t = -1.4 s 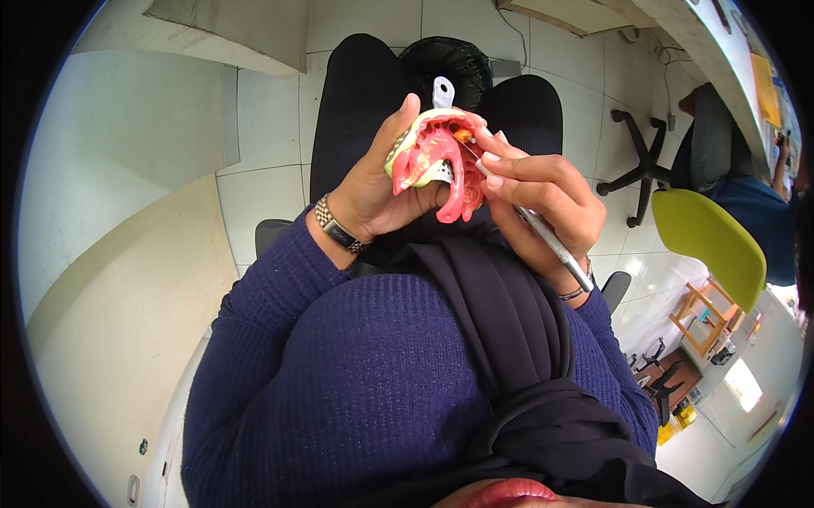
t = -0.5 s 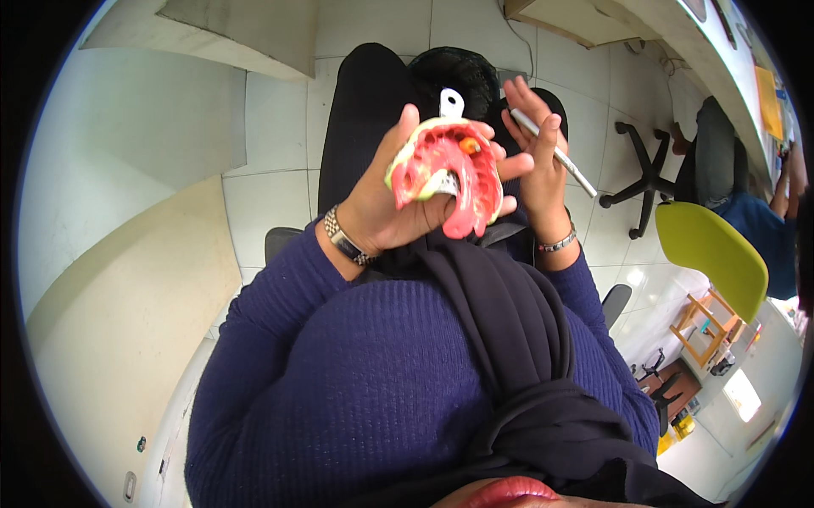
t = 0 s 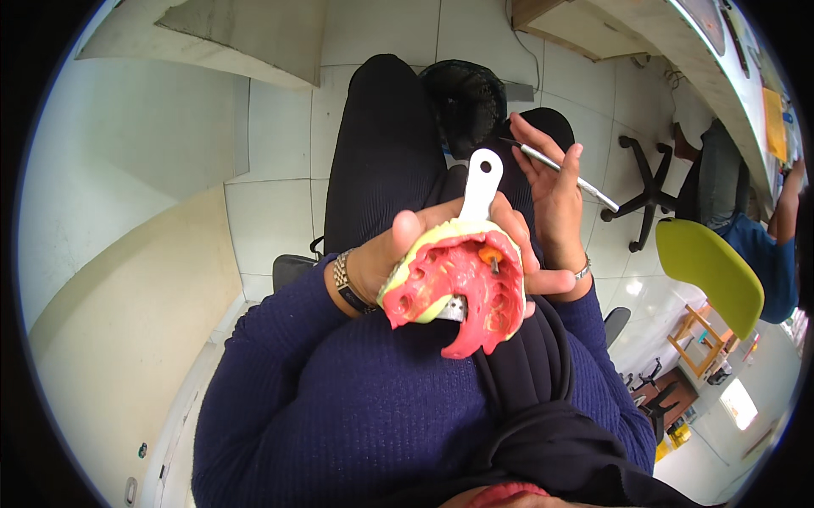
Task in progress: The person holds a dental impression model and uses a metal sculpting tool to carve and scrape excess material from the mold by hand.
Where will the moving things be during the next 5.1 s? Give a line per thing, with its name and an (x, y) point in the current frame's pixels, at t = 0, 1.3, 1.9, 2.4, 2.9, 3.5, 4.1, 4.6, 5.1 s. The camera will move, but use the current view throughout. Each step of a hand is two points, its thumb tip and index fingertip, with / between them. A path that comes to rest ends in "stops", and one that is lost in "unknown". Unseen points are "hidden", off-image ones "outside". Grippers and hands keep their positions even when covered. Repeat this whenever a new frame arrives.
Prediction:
pink dental impression tray: (455, 277) (465, 182) (467, 186) (465, 196) (457, 201) (461, 204) (462, 201) stops
metal sculpting knife: (560, 171) (602, 197) (597, 201) (587, 224) (568, 261) (556, 276) stops
left hand: (385, 218)/(519, 239) (493, 245)/(491, 139) (480, 249)/(490, 139) (494, 266)/(486, 166) (448, 294)/(478, 166) (448, 282)/(490, 170) (457, 278)/(489, 171) (443, 285)/(487, 167) (441, 289)/(485, 165)
right hand: (585, 143)/(519, 123) (590, 173)/(587, 155) (572, 192)/(576, 177) (550, 217)/(560, 204) (500, 249)/(523, 239) (482, 259)/(506, 248) (480, 256)/(497, 248) (484, 250)/(499, 243) (483, 250)/(502, 245)

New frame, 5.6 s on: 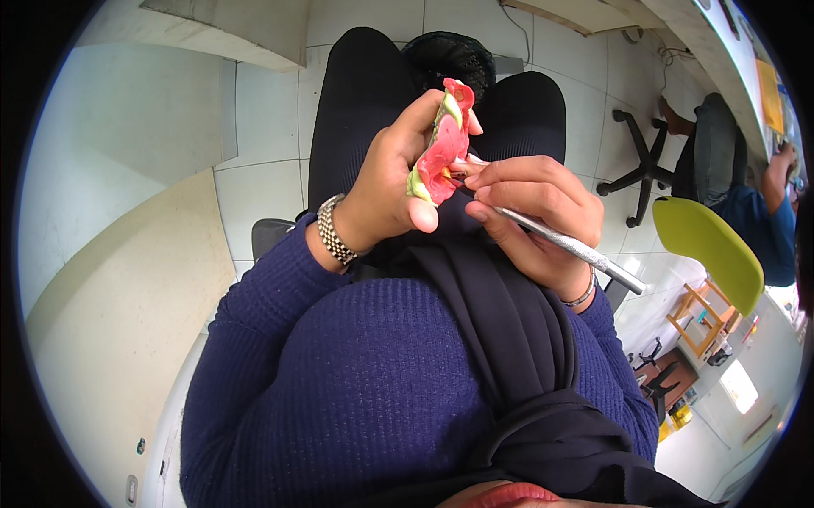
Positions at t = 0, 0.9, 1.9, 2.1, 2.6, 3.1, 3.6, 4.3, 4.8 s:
metal sculpting knife: (552, 235) (552, 234) (556, 221) (556, 224) (556, 227) (567, 217) (566, 217) (564, 225) (579, 216)
left hand: (419, 239)/(466, 114) (415, 238)/(467, 112) (416, 244)/(466, 104) (416, 248)/(466, 101) (416, 248)/(466, 100) (449, 244)/(451, 91) (464, 257)/(449, 92) (459, 269)/(454, 90) (468, 270)/(462, 95)
right hand: (466, 208)/(486, 195) (468, 210)/(485, 196) (470, 203)/(487, 191) (473, 203)/(492, 191) (474, 201)/(491, 191) (489, 198)/(517, 186) (491, 197)/(509, 184) (489, 198)/(506, 188) (501, 196)/(513, 187)

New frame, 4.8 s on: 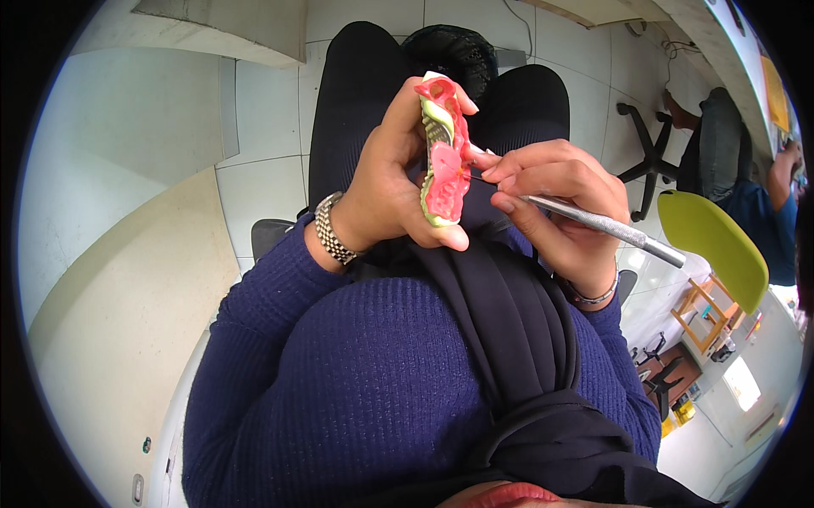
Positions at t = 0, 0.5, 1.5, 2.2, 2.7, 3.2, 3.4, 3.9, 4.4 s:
pink dental impression tray: (445, 150) (446, 149) (444, 151) (426, 181) (425, 174) (428, 139) (440, 143) (445, 140) (431, 162)
metal sculpting knife: (579, 217) (580, 217) (590, 200) (588, 213) (623, 190) (616, 206) (580, 240) (563, 248) (610, 162)
left hand: (465, 272)/(458, 92) (463, 268)/(458, 92) (444, 277)/(459, 96) (478, 251)/(445, 106) (480, 256)/(443, 89) (466, 235)/(435, 85) (474, 237)/(449, 92) (484, 234)/(453, 88) (484, 247)/(448, 82)
right hand: (499, 196)/(511, 187) (496, 199)/(511, 191) (511, 193)/(526, 185) (528, 184)/(557, 168) (600, 161)/(595, 152) (573, 203)/(580, 177) (483, 234)/(526, 192) (463, 217)/(513, 183) (586, 146)/(584, 128)

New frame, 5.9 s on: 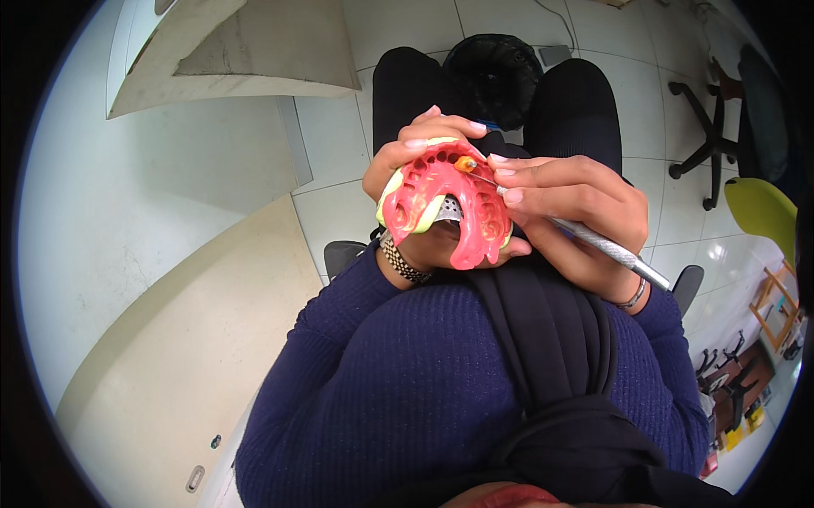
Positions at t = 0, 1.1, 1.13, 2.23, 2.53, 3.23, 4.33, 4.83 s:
pink dental impression tray: (444, 197) (438, 201) (438, 201) (442, 201) (443, 201) (461, 197) (484, 126) (497, 227)
metal sculpting knife: (570, 229) (565, 243) (565, 243) (568, 254) (568, 244) (590, 193) (556, 132) (665, 137)
left hand: (526, 253)/(441, 142) (525, 259)/(422, 150) (525, 260)/(422, 149) (519, 274)/(430, 146) (521, 273)/(428, 148) (532, 231)/(428, 128) (434, 98)/(509, 92) (334, 166)/(592, 156)
right hand: (512, 209)/(512, 196) (500, 222)/(503, 206) (500, 223)/(504, 207) (511, 215)/(503, 206) (508, 216)/(507, 209) (545, 151)/(520, 162) (502, 116)/(530, 109) (700, 109)/(641, 90)

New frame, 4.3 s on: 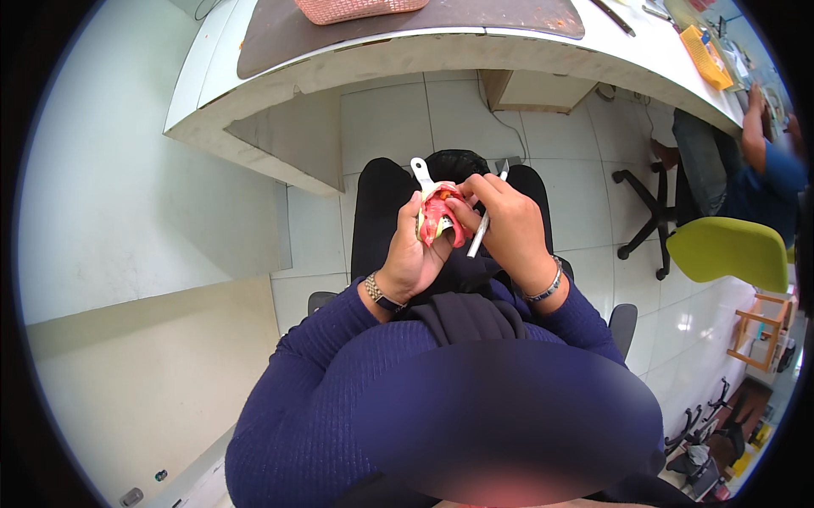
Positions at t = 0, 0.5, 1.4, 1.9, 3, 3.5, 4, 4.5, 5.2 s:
pink dental impression tray: (441, 211) (439, 230) (450, 207) (434, 203) stops
metal sculpting knife: (488, 212) (561, 199) (558, 245) (507, 229) (495, 238) (486, 240) (485, 234) (485, 237) (510, 228)
left hand: (410, 191)/(459, 189) (372, 196)/(486, 201) (418, 181)/(459, 173) (394, 188)/(431, 172) (387, 178)/(434, 151) (400, 185)/(438, 161) (405, 192)/(429, 161) (400, 188)/(430, 162) (391, 183)/(428, 161)
right hand: (453, 203)/(471, 199) (583, 173)/(543, 174) (531, 199)/(521, 199) (469, 216)/(475, 206) (451, 236)/(456, 216) (447, 228)/(449, 200) (450, 204)/(459, 205) (445, 216)/(452, 207) (488, 186)/(495, 197)

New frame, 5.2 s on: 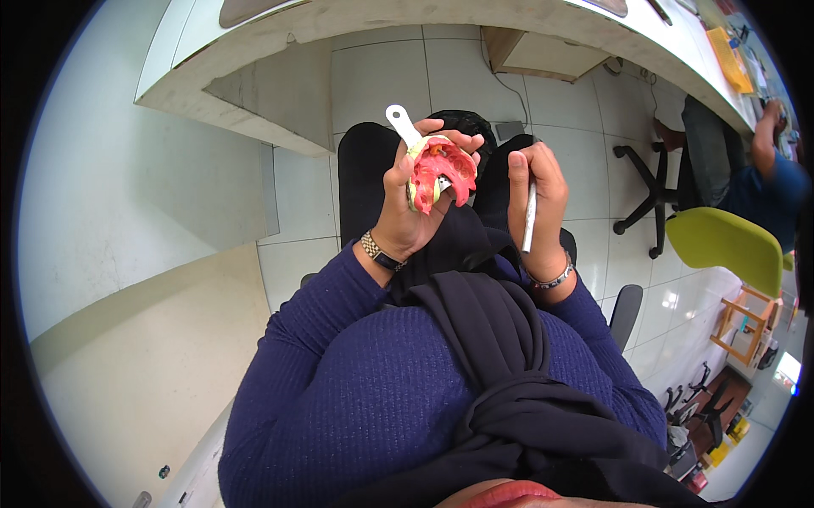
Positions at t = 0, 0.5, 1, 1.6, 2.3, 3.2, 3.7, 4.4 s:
pink dental impression tray: (441, 169) (447, 171) (459, 185) (461, 193) (457, 202) (456, 202) (459, 204) (467, 198)
metal sculpting knife: (530, 203) (570, 174) (564, 176) (555, 188) (536, 231) (540, 228) (542, 230) (544, 233)
left hand: (401, 147)/(442, 123) (407, 136)/(461, 139) (415, 140)/(488, 156) (426, 147)/(489, 169) (425, 147)/(487, 169) (427, 147)/(487, 172) (433, 148)/(491, 172) (443, 157)/(482, 168)
right hand: (509, 155)/(515, 168) (603, 145)/(547, 131) (546, 162)/(546, 150) (525, 180)/(533, 168) (494, 207)/(504, 202) (501, 209)/(511, 206) stops

